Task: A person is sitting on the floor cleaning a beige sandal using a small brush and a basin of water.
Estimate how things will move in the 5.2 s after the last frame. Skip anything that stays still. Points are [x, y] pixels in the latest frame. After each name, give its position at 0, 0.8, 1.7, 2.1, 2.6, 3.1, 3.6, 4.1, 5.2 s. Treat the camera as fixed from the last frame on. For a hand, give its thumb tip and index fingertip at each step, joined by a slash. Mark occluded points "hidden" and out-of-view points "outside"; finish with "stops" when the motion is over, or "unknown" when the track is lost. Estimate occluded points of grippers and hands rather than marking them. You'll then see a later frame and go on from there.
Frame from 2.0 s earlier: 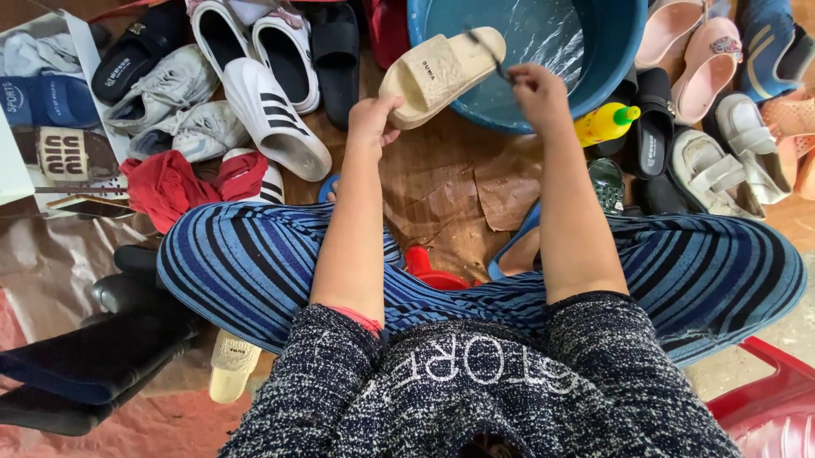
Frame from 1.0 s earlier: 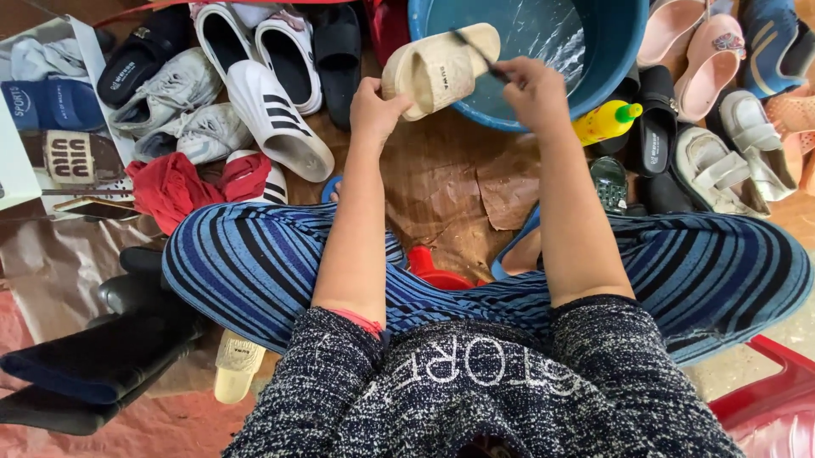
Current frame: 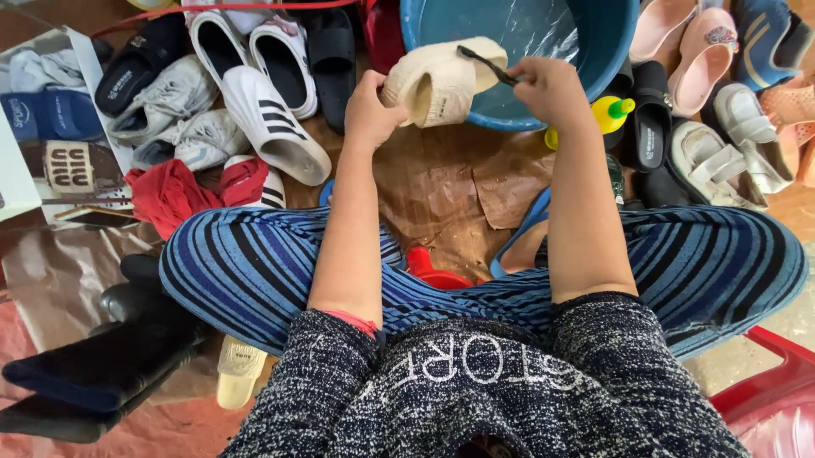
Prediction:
beige slide sandal: [442, 79] [444, 79] [445, 78] [443, 78] [439, 69] [437, 71] [439, 71] [433, 69] [429, 67]
small black brush: [489, 66] [491, 65] [473, 65] [460, 71] [457, 74] [464, 61] [478, 59] [451, 76] [468, 82]
left hand: [403, 113]/[388, 87] [401, 115]/[385, 89] [406, 110]/[391, 87] [408, 111]/[390, 86] [403, 102]/[386, 92] [405, 101]/[387, 92] [408, 103]/[388, 92] [404, 99]/[388, 98] [397, 91]/[391, 99]
right hand: [522, 90]/[511, 73] [523, 89]/[513, 70] [509, 89]/[496, 68] [505, 89]/[488, 72] [491, 100]/[479, 83] [496, 88]/[485, 72] [506, 85]/[499, 67] [485, 100]/[474, 81] [495, 95]/[483, 76]

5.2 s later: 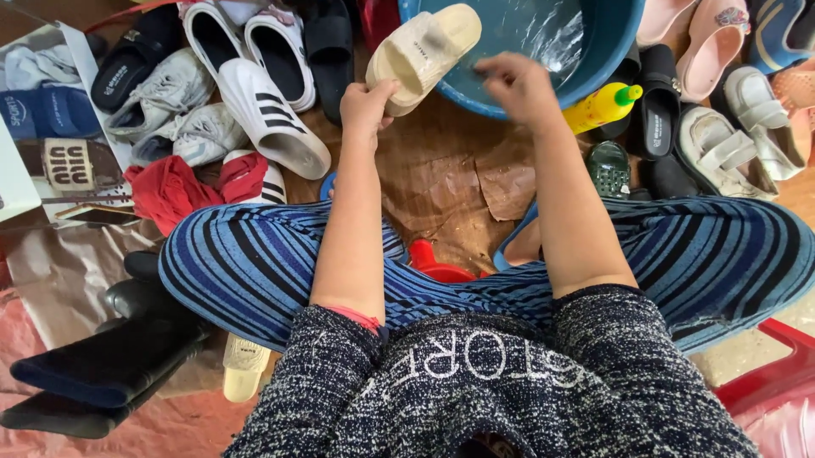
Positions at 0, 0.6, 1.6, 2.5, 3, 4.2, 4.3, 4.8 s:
beige slide sandal: [423, 56] [422, 48] [414, 42] [415, 45] [416, 44] [414, 52] [413, 53] [420, 69]
small black brush: [463, 70] [443, 70] [408, 66] [441, 58] [472, 36] [485, 44] [490, 40] [500, 35]
left hand: [390, 81]/[385, 90] [377, 69]/[382, 77] [354, 69]/[374, 81] [351, 66]/[373, 82] [352, 65]/[374, 82] [350, 73]/[366, 84] [350, 74]/[365, 85] [360, 92]/[360, 81]
right hand: [491, 82]/[478, 63] [469, 87]/[459, 72] [437, 101]/[429, 81] [477, 68]/[463, 60] [510, 53]/[495, 38] [512, 75]/[504, 57] [513, 73]/[508, 56] [522, 61]/[517, 48]

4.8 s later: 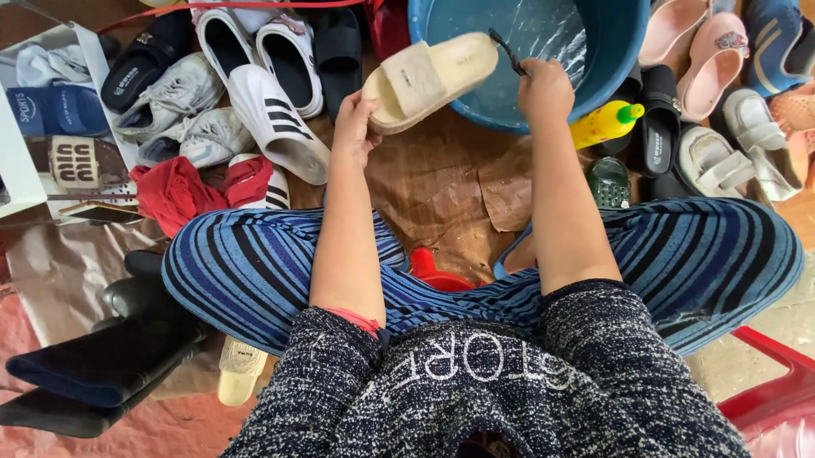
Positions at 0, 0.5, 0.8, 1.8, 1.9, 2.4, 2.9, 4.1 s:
beige slide sandal: [429, 81] [441, 91] [448, 91] [451, 96] [452, 98] [454, 101] [455, 99] [426, 84]
small black brush: [508, 52] [480, 64] [513, 75] [495, 71] [480, 71] [471, 76] [491, 72] [442, 78]
left hand: [370, 102]/[370, 91] [402, 113]/[392, 67] [410, 118]/[401, 81] [420, 127]/[414, 85] [419, 127]/[414, 87] [418, 134]/[414, 93] [415, 134]/[413, 94] [369, 114]/[374, 110]
right hand: [529, 77]/[524, 65] [508, 91]/[500, 76] [536, 100]/[529, 85] [524, 94]/[515, 76] [512, 96]/[503, 75] [502, 99]/[496, 79] [513, 96]/[509, 83] [456, 77]/[452, 68]

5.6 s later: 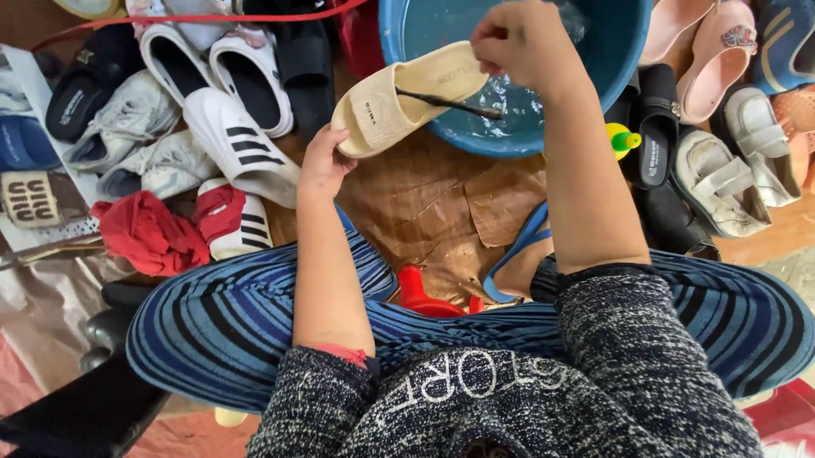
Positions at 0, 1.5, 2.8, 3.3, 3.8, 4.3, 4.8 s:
small black brush: [448, 103] [463, 71] [450, 75] [432, 96] [440, 96] [439, 103] [436, 94]
left hand: [340, 133]/[348, 119] [340, 124]/[346, 122] [341, 127]/[349, 125] [347, 118]/[339, 120] [346, 106]/[337, 107] [340, 118]/[346, 118] [338, 115]/[347, 114]
right hand: [484, 52]/[479, 46] [505, 90]/[492, 76] [500, 85]/[484, 72] [464, 95]/[452, 97] [471, 95]/[460, 97] [470, 104]/[454, 98] [474, 99]/[456, 91]

